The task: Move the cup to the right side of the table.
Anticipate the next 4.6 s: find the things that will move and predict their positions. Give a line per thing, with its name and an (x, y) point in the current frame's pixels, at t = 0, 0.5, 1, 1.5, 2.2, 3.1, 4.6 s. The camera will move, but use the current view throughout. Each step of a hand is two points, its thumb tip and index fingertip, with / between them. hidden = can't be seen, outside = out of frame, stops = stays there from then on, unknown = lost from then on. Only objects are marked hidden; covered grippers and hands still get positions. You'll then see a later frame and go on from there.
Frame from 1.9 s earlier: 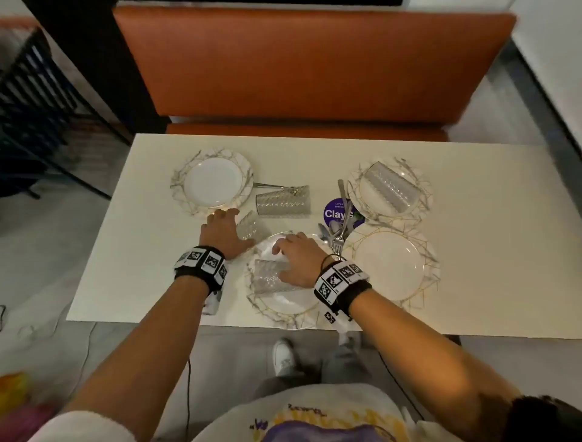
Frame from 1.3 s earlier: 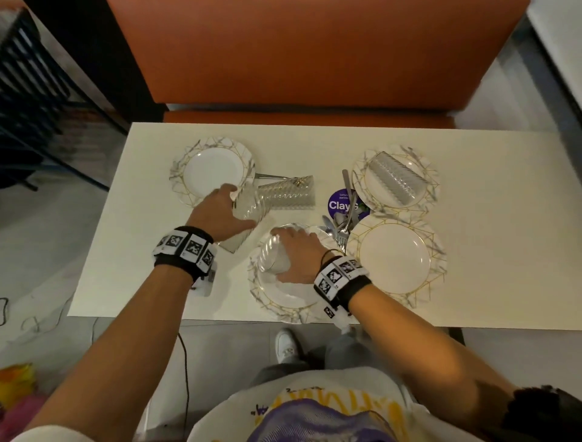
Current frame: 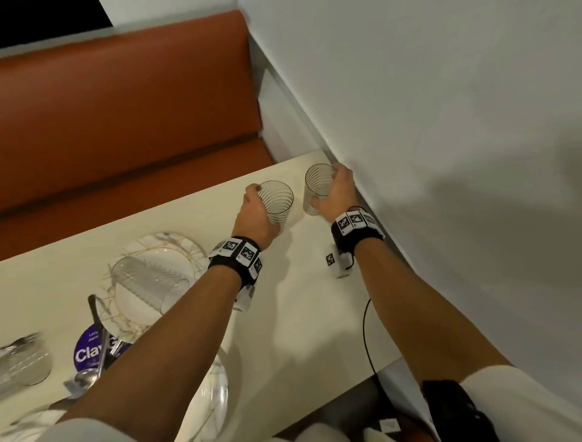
clear ribbed cup: (275, 202) (290, 187) stops
clear ribbed cup: (318, 187) (320, 174) (323, 165) (323, 174) stops
clear ribbed cup: (23, 366) (23, 366) (23, 366) (23, 366) (13, 367) (197, 264) (304, 215)
clear ribbed cup: (150, 283) (150, 283) (150, 283) (150, 283) (110, 289) (240, 268) (339, 206)
left hand: (282, 227)/(258, 190) (297, 211)/(270, 173) (226, 239)/(225, 231) (59, 345)/(68, 338) (9, 395)/outside (193, 300)/(166, 255) (322, 227)/(285, 211)
right hand: (310, 201)/(334, 170) (313, 192)/(338, 155) (300, 205)/(300, 173) (137, 317)/(147, 276) (98, 319)/(115, 278) (212, 293)/(240, 249) (326, 209)/(353, 190)

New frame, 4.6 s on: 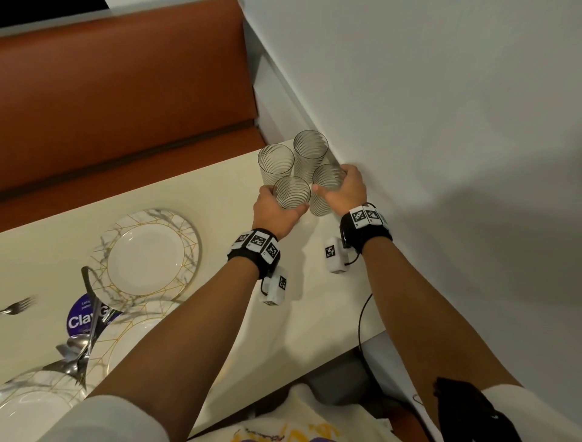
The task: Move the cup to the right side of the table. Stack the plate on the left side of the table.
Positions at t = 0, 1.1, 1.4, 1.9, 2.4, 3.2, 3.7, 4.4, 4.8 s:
clear ribbed cup: (292, 194) (307, 194) stops
white marbled plate: (127, 342) (127, 342) (127, 342) (129, 345) (99, 285) (58, 288) (44, 283) hidden hidden
white marbled plate: (145, 258) (145, 258) (145, 258) (145, 258) (149, 257) (154, 256) (155, 221) (97, 274) (36, 305)
left hand: (306, 202)/(272, 188) (103, 330)/(107, 324) (54, 374)/(60, 364) (44, 350)/(56, 344) (48, 321)/(59, 306) outside outside outside/(19, 309) outside
right hand: (312, 186)/(339, 169) (197, 301)/(193, 290) (193, 334)/(204, 312) (157, 296)/(149, 290) (142, 251)/(140, 243) (187, 249)/(197, 231) (190, 188)/(187, 182) (139, 239)/(138, 222) (91, 266)/(97, 245)

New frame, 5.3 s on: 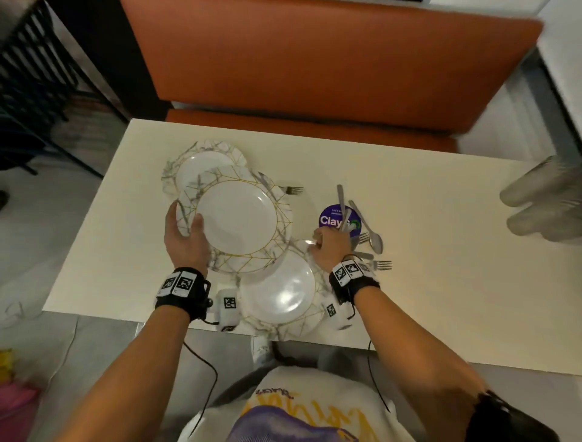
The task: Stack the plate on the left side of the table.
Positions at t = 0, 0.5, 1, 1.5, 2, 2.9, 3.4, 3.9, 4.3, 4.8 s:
white marbled plate: (236, 218) (204, 216) (198, 191) hidden hidden hidden hidden hidden hidden hidden
white marbled plate: (280, 289) (274, 285) (293, 228) (265, 211) (234, 203) (159, 205) (168, 200) (211, 211) hidden hidden
white marbled plate: (205, 170) (205, 170) (205, 170) (205, 170) (205, 170) (212, 172) (254, 136) (276, 197) (271, 224) (317, 231)
left hand: (198, 215)/(177, 202) (162, 209)/(143, 191) (161, 182)/(146, 158) (208, 203)/(204, 181) (201, 199)/(176, 187) (122, 207)/(96, 199) (132, 199)/(108, 189) (186, 198)/(172, 188) (207, 210)/(214, 197) (288, 221)/(276, 199)
right hand: (310, 246)/(314, 237) (288, 254)/(298, 237) (325, 197)/(328, 187) (313, 204)/(323, 194) (283, 201)/(294, 187) (240, 163)/(248, 157) (284, 102)/(284, 107) (320, 169)/(313, 166) (326, 211)/(320, 205) (354, 229)/(369, 217)

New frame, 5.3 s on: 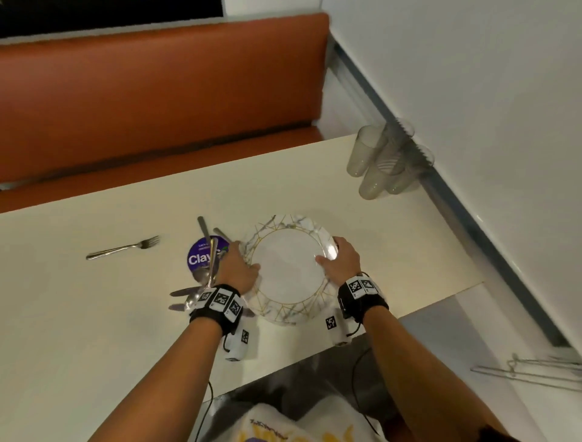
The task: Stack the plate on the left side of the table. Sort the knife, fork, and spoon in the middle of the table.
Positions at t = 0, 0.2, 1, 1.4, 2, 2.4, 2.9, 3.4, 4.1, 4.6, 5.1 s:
white marbled plate: (288, 267) (318, 265) (359, 252) (389, 240) (395, 240) stops
left hand: (257, 265)/(240, 245) (291, 261)/(274, 244) (324, 252)/(313, 236) (355, 236)/(350, 226) (306, 254)/(311, 251) (233, 289)/(230, 286) (212, 308)/(211, 309) (197, 298)/(200, 292) (151, 253)/(152, 246) (160, 263)/(170, 252) (152, 261)/(165, 253)
right hand: (317, 257)/(329, 242) (346, 256)/(359, 243) (388, 258)/(394, 237) (419, 248)/(425, 228) (384, 249)/(385, 232) (274, 273)/(266, 272) (229, 301)/(221, 293) (219, 293)/(220, 286) (185, 265)/(186, 262) (168, 283)/(174, 278) (222, 262)/(232, 254)

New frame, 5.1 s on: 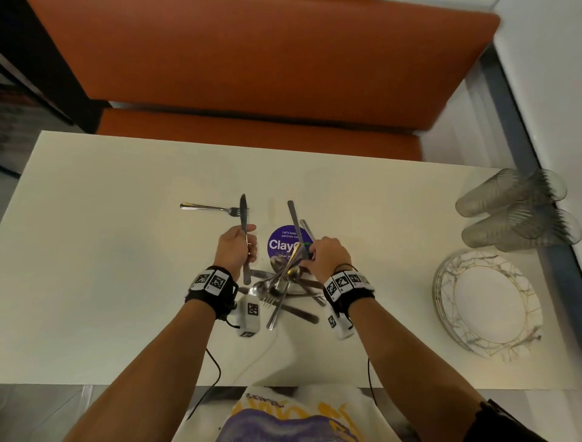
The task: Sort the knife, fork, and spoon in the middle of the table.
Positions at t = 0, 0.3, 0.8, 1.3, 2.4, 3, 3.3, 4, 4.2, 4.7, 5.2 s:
silver table knife: (245, 237) (248, 236) (255, 219) (286, 209) (268, 241) (214, 274) (213, 274) (211, 268) (212, 264) (221, 246) (237, 230)
silver table knife: (296, 226) (295, 227) (311, 222) (301, 237) (299, 226) hidden hidden hidden hidden hidden hidden
silver table knife: (280, 278) (280, 278) (280, 278) (280, 278) (280, 278) (280, 278) (280, 278) (271, 274) (269, 272) (266, 253) (268, 224)
left hand: (241, 236)/(254, 231) (244, 234)/(257, 231) (252, 218)/(264, 217) (279, 212)/(293, 215) (261, 254)/(268, 264) (209, 287)/(218, 290) (208, 286)/(217, 289) (206, 280)/(216, 283) (207, 276)/(217, 280) (215, 254)/(227, 263) (234, 233)/(248, 240)
right hand: (301, 259)/(311, 253) (304, 259)/(313, 258) (325, 225)/(319, 226) (307, 195)/(315, 219) (292, 221)/(295, 224) (270, 299)/(267, 283) (269, 275)/(267, 271) (266, 278)/(269, 268) (265, 275)/(267, 263) (266, 249)/(265, 247) (272, 203)/(275, 202)

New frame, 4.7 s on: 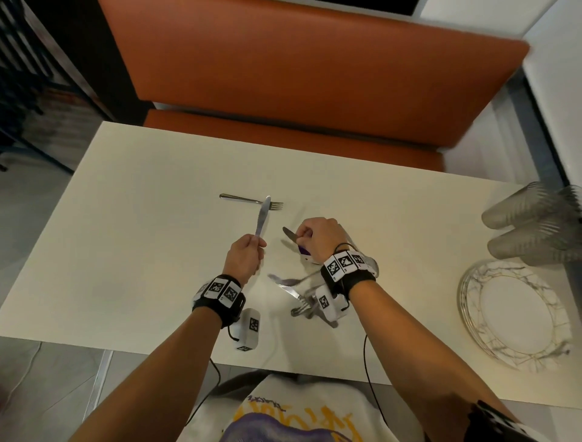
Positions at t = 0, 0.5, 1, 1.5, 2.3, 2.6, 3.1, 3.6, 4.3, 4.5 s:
silver table knife: (259, 231) (276, 218) (300, 225) (301, 233) (246, 254) (243, 256) (245, 246) (284, 232) (309, 241) (309, 242)
silver table knife: (300, 242) (306, 213) (304, 219) hidden hidden hidden hidden hidden hidden hidden
silver table knife: (298, 295) (298, 295) (298, 295) (298, 295) (281, 284) (275, 282) (278, 246) (301, 227) hidden hidden
left hand: (253, 239)/(264, 248) (273, 220)/(285, 228) (294, 225)/(306, 234) (294, 233)/(309, 241) (243, 264)/(250, 276) (239, 268)/(247, 278) (242, 260)/(248, 268) (280, 241)/(288, 251) (301, 247)/(304, 260) (302, 246)/(303, 260)
right hand: (301, 238)/(300, 236) (313, 193)/(315, 193) (314, 200)/(315, 203) (322, 195)/(317, 191) (274, 284)/(280, 274) (272, 277)/(278, 272) (279, 239)/(277, 241) (317, 210)/(314, 208) (329, 214)/(332, 218) (332, 216)/(335, 200)

